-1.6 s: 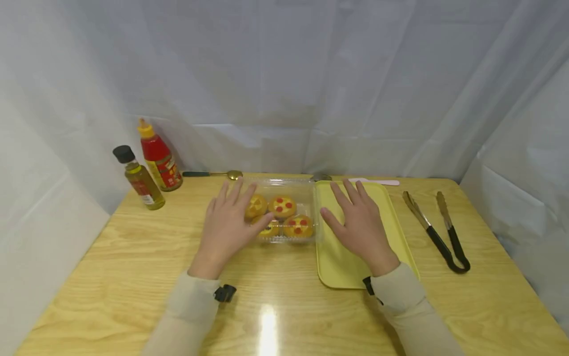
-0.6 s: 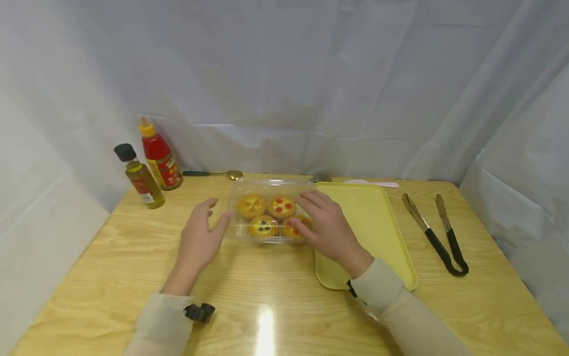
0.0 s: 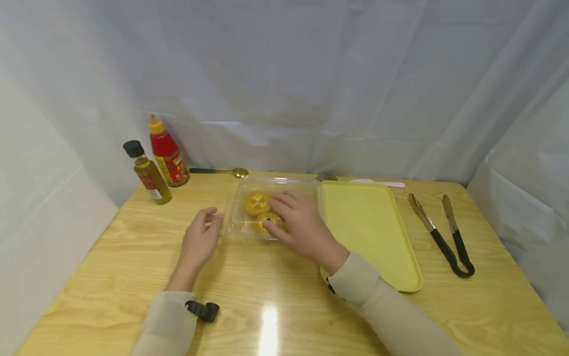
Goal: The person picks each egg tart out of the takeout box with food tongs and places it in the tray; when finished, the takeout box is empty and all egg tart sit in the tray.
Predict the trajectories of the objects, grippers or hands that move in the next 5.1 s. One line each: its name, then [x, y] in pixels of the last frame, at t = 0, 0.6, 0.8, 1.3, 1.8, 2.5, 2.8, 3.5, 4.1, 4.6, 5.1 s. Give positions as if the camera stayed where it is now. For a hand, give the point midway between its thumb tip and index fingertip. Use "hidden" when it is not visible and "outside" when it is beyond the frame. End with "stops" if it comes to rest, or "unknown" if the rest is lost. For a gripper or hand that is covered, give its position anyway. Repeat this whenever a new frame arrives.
left hand: [215, 209] [218, 217] [220, 218] [225, 222] stops
right hand: [259, 211] [236, 214] [233, 215] [229, 221] [230, 221] [231, 219] [233, 222] [233, 212] [249, 198] [278, 184] [292, 168]

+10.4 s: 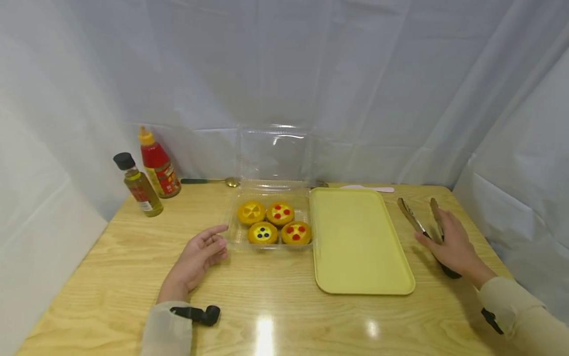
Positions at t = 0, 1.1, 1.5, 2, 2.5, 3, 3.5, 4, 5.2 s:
metal food tongs with black handles: [432, 233] [431, 233] [431, 222] [411, 215] [396, 213] [366, 213] [335, 210] [302, 213] [283, 216]
right hand: [415, 218] [419, 225] [421, 219] [402, 214] [387, 212] [357, 212] [328, 210] [297, 212] [273, 219]

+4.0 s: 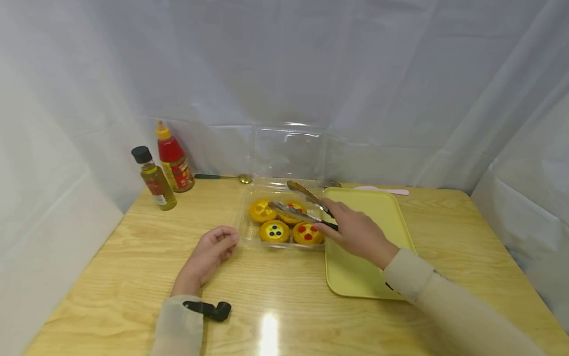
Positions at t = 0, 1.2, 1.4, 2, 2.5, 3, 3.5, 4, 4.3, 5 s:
metal food tongs with black handles: [317, 214] [298, 216] [298, 217] [302, 213] [314, 209] [340, 208] [365, 200] [377, 202] [372, 210] [374, 206]
egg tart with orange fruit pieces: [262, 211] [262, 211] [264, 210] [264, 205] [278, 196] [304, 189] [332, 178] [348, 183] [344, 196] [344, 201]
right hand: [310, 212] [285, 217] [287, 220] [287, 214] [303, 211] [330, 211] [355, 202] [365, 204] [359, 211] [364, 208]

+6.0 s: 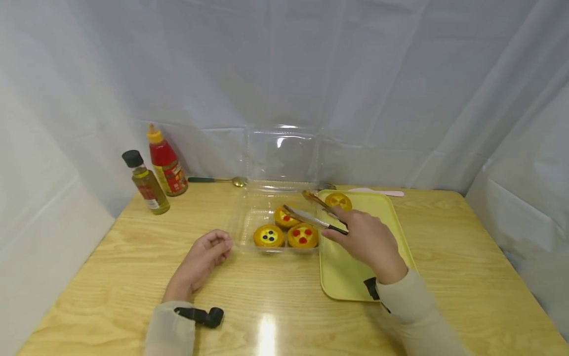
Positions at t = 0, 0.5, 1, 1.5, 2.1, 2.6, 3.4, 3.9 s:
metal food tongs with black handles: [329, 219] [319, 222] [316, 224] [313, 226] [315, 223] [323, 217] [358, 212] [380, 207]
egg tart with red berries: [288, 216] [288, 216] [288, 216] [288, 216] [288, 213] [294, 204] [325, 193] [352, 190]
right hand: [316, 220] [310, 222] [307, 227] [305, 228] [304, 225] [311, 218] [344, 214] [368, 209]

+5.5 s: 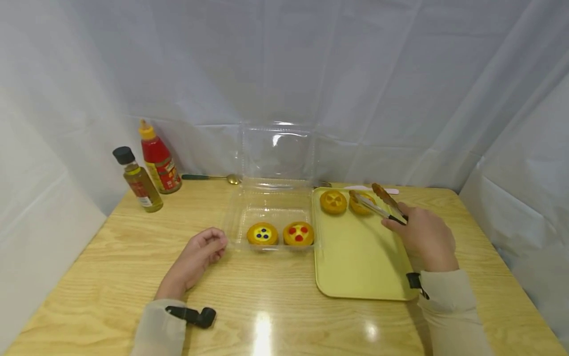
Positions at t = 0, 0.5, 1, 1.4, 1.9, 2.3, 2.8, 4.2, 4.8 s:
metal food tongs with black handles: [392, 211] [374, 207] [343, 214] [317, 217] [303, 225] [298, 232] [298, 233] [297, 228] [312, 216]
egg tart with blueberries: [262, 233] [262, 233] [262, 233] [262, 233] [262, 233] [262, 233] [262, 234] [265, 221] [279, 203]
right hand: [377, 211] [361, 208] [332, 214] [309, 219] [292, 228] [287, 233] [286, 234] [284, 230] [301, 217]

